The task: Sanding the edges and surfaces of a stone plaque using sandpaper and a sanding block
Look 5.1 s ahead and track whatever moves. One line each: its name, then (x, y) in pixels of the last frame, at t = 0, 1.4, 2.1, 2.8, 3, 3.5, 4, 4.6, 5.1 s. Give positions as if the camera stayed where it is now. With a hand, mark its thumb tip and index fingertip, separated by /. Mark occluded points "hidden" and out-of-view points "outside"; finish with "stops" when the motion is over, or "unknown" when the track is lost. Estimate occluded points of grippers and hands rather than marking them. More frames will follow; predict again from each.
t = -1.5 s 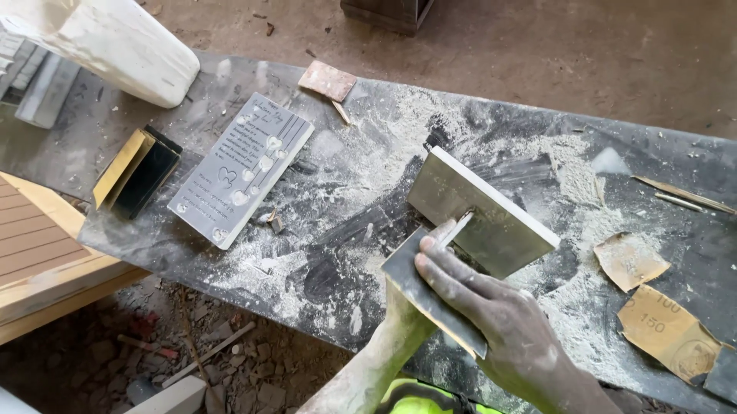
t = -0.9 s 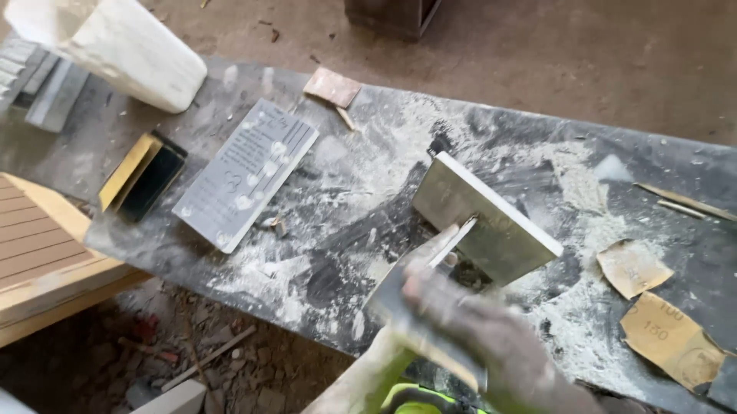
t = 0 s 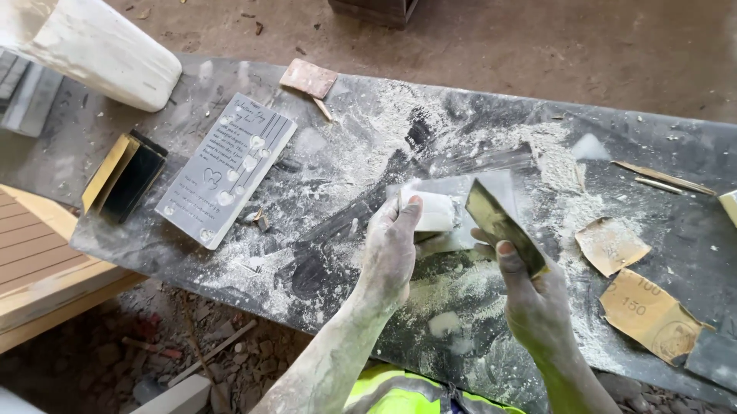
gray stone plaque with attached stand: (461, 212) (474, 194) (459, 199) (457, 204) (451, 213) (450, 208) (448, 212) (452, 209) (455, 208)
dark folded sandpaper: (506, 230) (431, 219) (419, 223) (427, 223) (392, 233) (424, 218) (386, 240) (384, 235) (435, 246)
left hand: (415, 199)/(427, 192) (384, 203)/(409, 191) (372, 204)/(419, 191) (388, 207)/(428, 192) (394, 211)/(431, 204) (391, 210)/(432, 202) (384, 208)/(430, 196) (378, 200)/(412, 178) (393, 214)/(413, 178)
right hand: (505, 254)/(488, 229) (450, 271)/(438, 209) (432, 255)/(419, 196) (417, 254)/(424, 204) (404, 264)/(412, 209) (421, 261)/(415, 211) (403, 277)/(398, 216) (418, 277)/(388, 220) (431, 293)/(416, 228)

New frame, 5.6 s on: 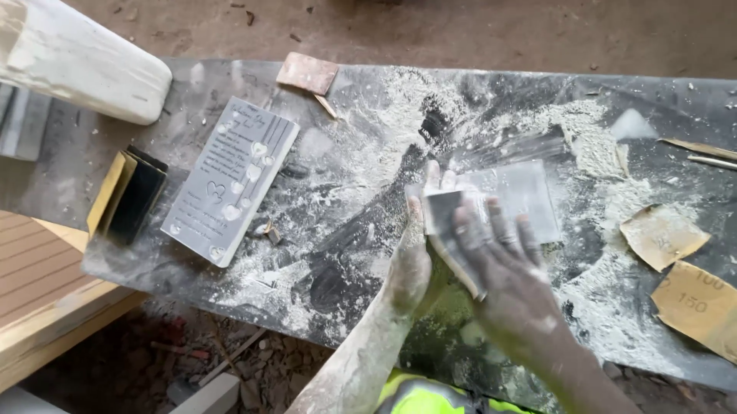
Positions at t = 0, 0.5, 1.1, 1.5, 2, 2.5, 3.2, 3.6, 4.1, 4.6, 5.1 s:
gray stone plaque with attached stand: (491, 198) (499, 206) (501, 205) (490, 221) (497, 204) (484, 216) (494, 220) (495, 229) (536, 206) (511, 186) (511, 185)
dark folded sandpaper: (453, 236) (421, 253) (425, 237) (408, 251) (433, 227) (483, 216) (415, 262) (655, 215) (711, 261) (523, 228) (479, 240)
left hand: (425, 218)/(465, 183) (422, 197)/(480, 187) (431, 209)/(459, 168) (453, 192)/(462, 203) (410, 216)/(451, 191) (400, 206)/(437, 198) (421, 210)/(459, 183) (462, 239)/(462, 184) (480, 226)/(467, 231) (474, 234)/(462, 227) (458, 222)/(470, 213)
right hand: (480, 293)/(441, 222) (482, 297)/(427, 232) (450, 277)/(445, 201) (456, 274)/(445, 227) (442, 268)/(433, 202) (496, 242)/(478, 182) (438, 273)/(425, 204) (678, 237)/(647, 208) (716, 298)/(647, 247) (524, 258)/(525, 196) (491, 275)/(489, 202)

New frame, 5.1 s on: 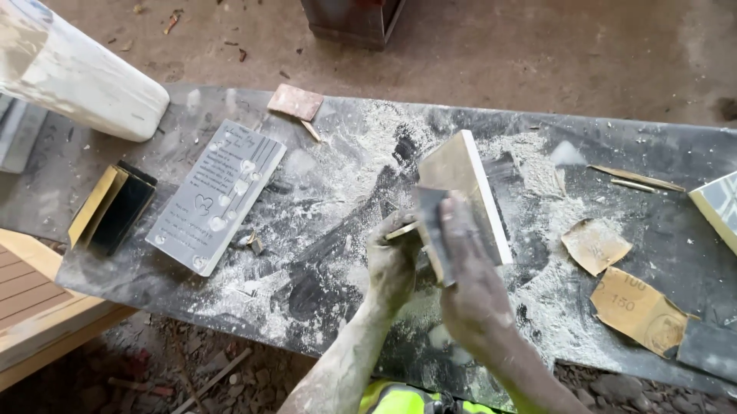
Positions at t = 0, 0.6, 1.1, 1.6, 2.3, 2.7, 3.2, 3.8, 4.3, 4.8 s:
gray stone plaque with attached stand: (464, 190) (474, 185) (474, 197) (474, 197) (469, 202) (476, 191) (497, 258) (453, 241) (453, 241) (479, 166)
dark folded sandpaper: (436, 233) (457, 222) (433, 245) (433, 241) (401, 282) (492, 270) (565, 209) (547, 236) (461, 285) (461, 285)
left hand: (421, 221)/(431, 214) (434, 217)/(442, 209) (433, 219)/(435, 228) (432, 217)/(438, 216) (413, 253)/(417, 252) (455, 213)/(465, 213) (489, 236)/(498, 211) (390, 180)/(395, 190) (391, 174)/(389, 179) (463, 224)/(455, 164)
right hand: (447, 265)/(444, 200) (453, 246)/(468, 198) (461, 280)/(452, 200) (449, 265)/(452, 201) (416, 291)/(410, 225) (482, 283)/(477, 220) (575, 230)/(563, 166) (556, 252)/(563, 203) (417, 302)/(583, 184) (440, 182)/(567, 106)

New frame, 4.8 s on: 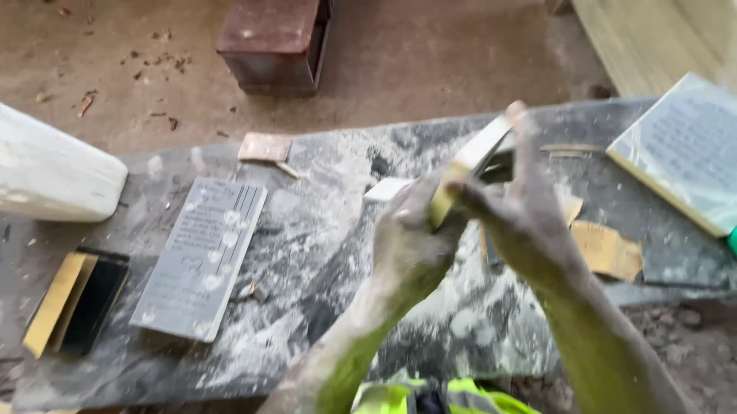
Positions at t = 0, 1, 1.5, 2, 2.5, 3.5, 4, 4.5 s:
gray stone plaque with attached stand: (474, 161) (415, 221) (355, 235) (370, 245) (388, 238) (410, 247) (420, 226) (385, 245)
dark folded sandpaper: (492, 244) (525, 198) (356, 288) (397, 236) (418, 217) (434, 238) (394, 299) (389, 294)
left hand: (475, 212)/(448, 167) (404, 252)/(398, 215) (383, 247)/(376, 214) (380, 247)/(361, 215) (394, 256)/(379, 222) (413, 250)/(414, 228) (417, 251)/(414, 236) (406, 264)/(419, 229)
right hand: (466, 173)/(522, 103) (543, 193)/(530, 156) (377, 277)/(360, 245) (405, 253)/(375, 229) (448, 212)/(421, 179) (433, 260)/(412, 238) (425, 278)/(405, 253) (409, 287)/(400, 268)

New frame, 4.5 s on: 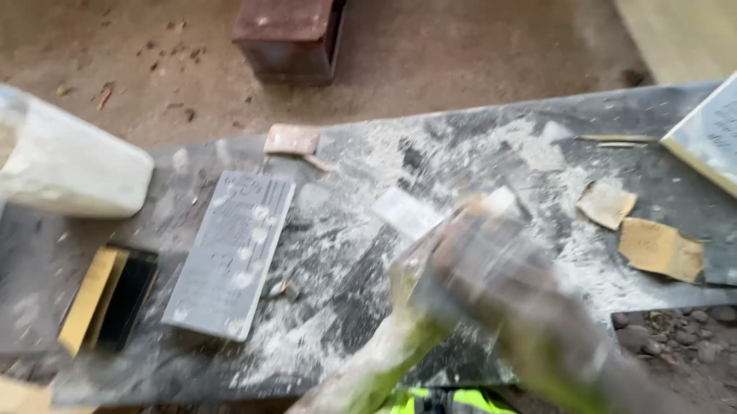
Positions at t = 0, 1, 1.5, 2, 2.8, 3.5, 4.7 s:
gray stone plaque with attached stand: (432, 230) (435, 219) (465, 228) (470, 226) (477, 236) (474, 231) (483, 223)
dark folded sandpaper: (447, 282) (464, 276) (530, 272) (504, 298) (532, 244) (434, 318) (444, 291)
left hand: (453, 251)/(469, 214) (461, 241)/(474, 214) (437, 238)/(435, 237) (452, 246)/(452, 238) (464, 268)/(460, 230) (453, 267)/(449, 254) (451, 280)/(442, 260)
right hand: (467, 275)/(456, 255) (467, 271)/(458, 235) (555, 284)/(514, 268) (535, 305)/(489, 293) (527, 239)/(512, 252) (458, 300)/(436, 280) (459, 272)/(449, 253)

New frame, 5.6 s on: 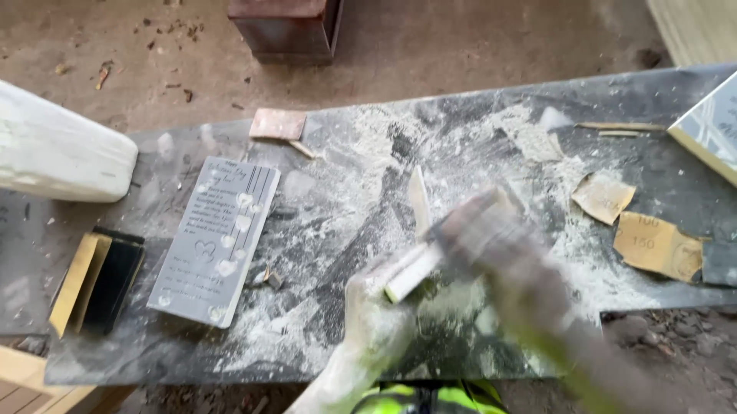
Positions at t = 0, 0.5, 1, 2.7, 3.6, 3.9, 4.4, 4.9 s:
gray stone plaque with attached stand: (426, 259) (456, 231) (444, 247) (490, 212) (499, 204) (501, 203) (480, 235) (446, 239)
dark folded sandpaper: (463, 232) (402, 308) (487, 220) (561, 210) (449, 289) (445, 282) (531, 221) (466, 288)
left hand: (420, 283)/(418, 254) (430, 274)/(426, 238) (413, 276)/(411, 250) (413, 236)/(473, 238) (478, 237)/(470, 251) (476, 227)/(477, 238) (480, 239)/(480, 248) (467, 254)/(489, 235)
right hand: (467, 258)/(450, 257) (429, 287)/(400, 269) (480, 252)/(452, 240) (566, 228)/(555, 196) (487, 266)/(468, 243) (475, 263)/(454, 238) (500, 268)/(495, 232) (485, 277)/(480, 243)

